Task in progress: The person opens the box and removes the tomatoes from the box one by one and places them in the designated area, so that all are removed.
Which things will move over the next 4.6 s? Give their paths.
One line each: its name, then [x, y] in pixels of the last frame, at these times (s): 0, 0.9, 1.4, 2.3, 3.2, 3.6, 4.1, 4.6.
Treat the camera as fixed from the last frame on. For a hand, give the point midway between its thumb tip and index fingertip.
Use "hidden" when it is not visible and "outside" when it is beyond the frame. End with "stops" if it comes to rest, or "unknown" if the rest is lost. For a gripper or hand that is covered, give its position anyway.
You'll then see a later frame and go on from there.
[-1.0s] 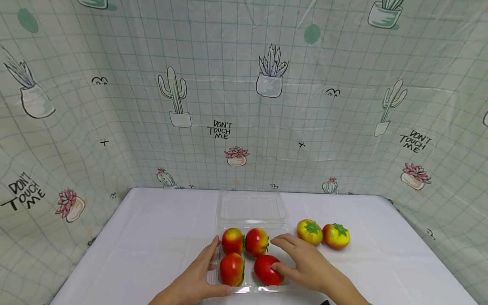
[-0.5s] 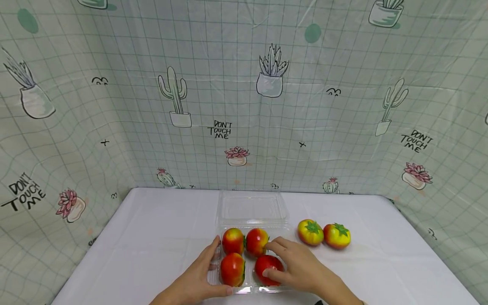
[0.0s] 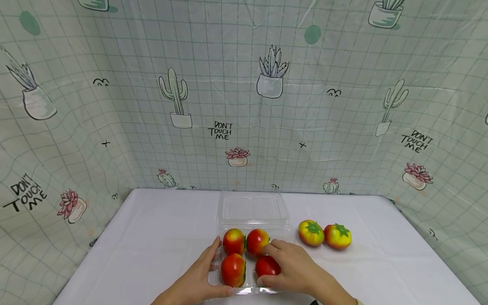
red and yellow tomato: [268, 269] [274, 267] [277, 268] [284, 266] [292, 252] [302, 240] [318, 234] [337, 230]
right hand: [260, 264] [270, 262] [273, 264] [277, 265] [290, 249] [302, 237] [320, 232] [338, 227]

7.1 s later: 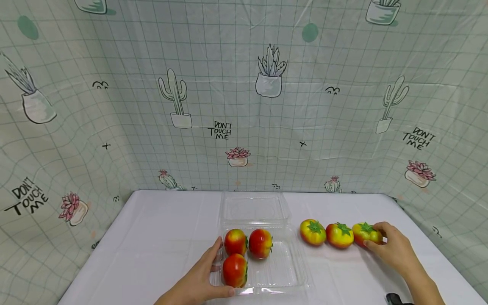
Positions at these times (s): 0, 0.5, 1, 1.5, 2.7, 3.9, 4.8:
right hand: [368, 234] [368, 234] [367, 232] [365, 230] [322, 234] [269, 234] [261, 241]

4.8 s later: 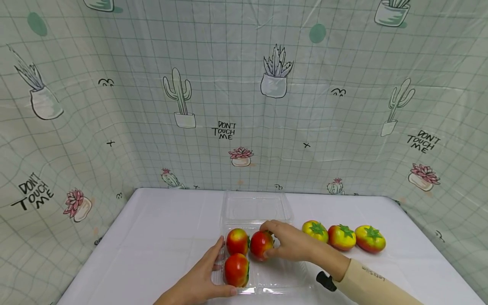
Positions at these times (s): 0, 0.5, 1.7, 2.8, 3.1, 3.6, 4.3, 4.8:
red and yellow tomato: [262, 244] [268, 242] [292, 227] [311, 231] [314, 231] [317, 234] [322, 248] [324, 258]
right hand: [263, 241] [269, 239] [290, 224] [307, 227] [309, 228] [312, 232] [316, 246] [317, 256]

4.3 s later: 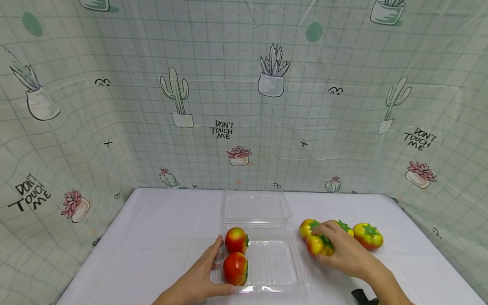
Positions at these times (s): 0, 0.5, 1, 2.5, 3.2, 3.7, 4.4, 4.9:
red and yellow tomato: [320, 246] [322, 256] stops
right hand: [314, 244] [315, 254] [314, 253] [300, 240] [268, 243] [247, 255] [238, 263] [237, 265]

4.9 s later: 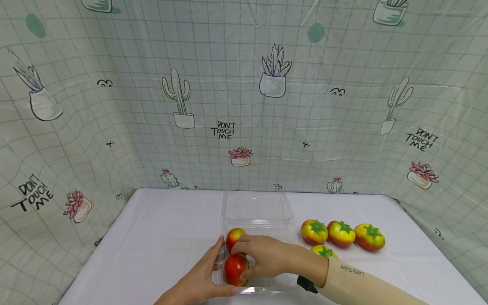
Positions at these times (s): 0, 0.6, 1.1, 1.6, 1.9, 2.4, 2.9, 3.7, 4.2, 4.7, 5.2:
red and yellow tomato: [237, 269] [237, 270] [247, 268] [247, 268] [247, 269] [248, 265] [255, 262] [265, 261] [274, 252] [290, 243] [311, 241]
right hand: [239, 265] [239, 267] [246, 265] [244, 265] [245, 267] [246, 264] [252, 260] [262, 261] [270, 251] [286, 242] [308, 240]

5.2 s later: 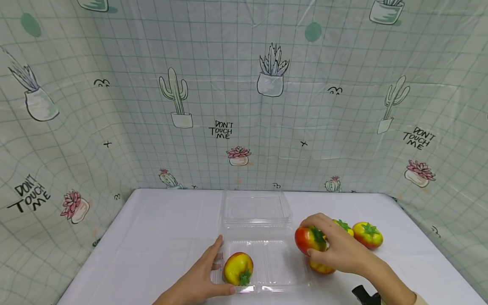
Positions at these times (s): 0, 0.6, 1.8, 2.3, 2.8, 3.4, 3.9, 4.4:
red and yellow tomato: [310, 240] [338, 242] [352, 255] stops
right hand: [306, 238] [331, 238] [343, 251] [342, 251] [341, 251] [338, 247] [323, 246] [302, 251]

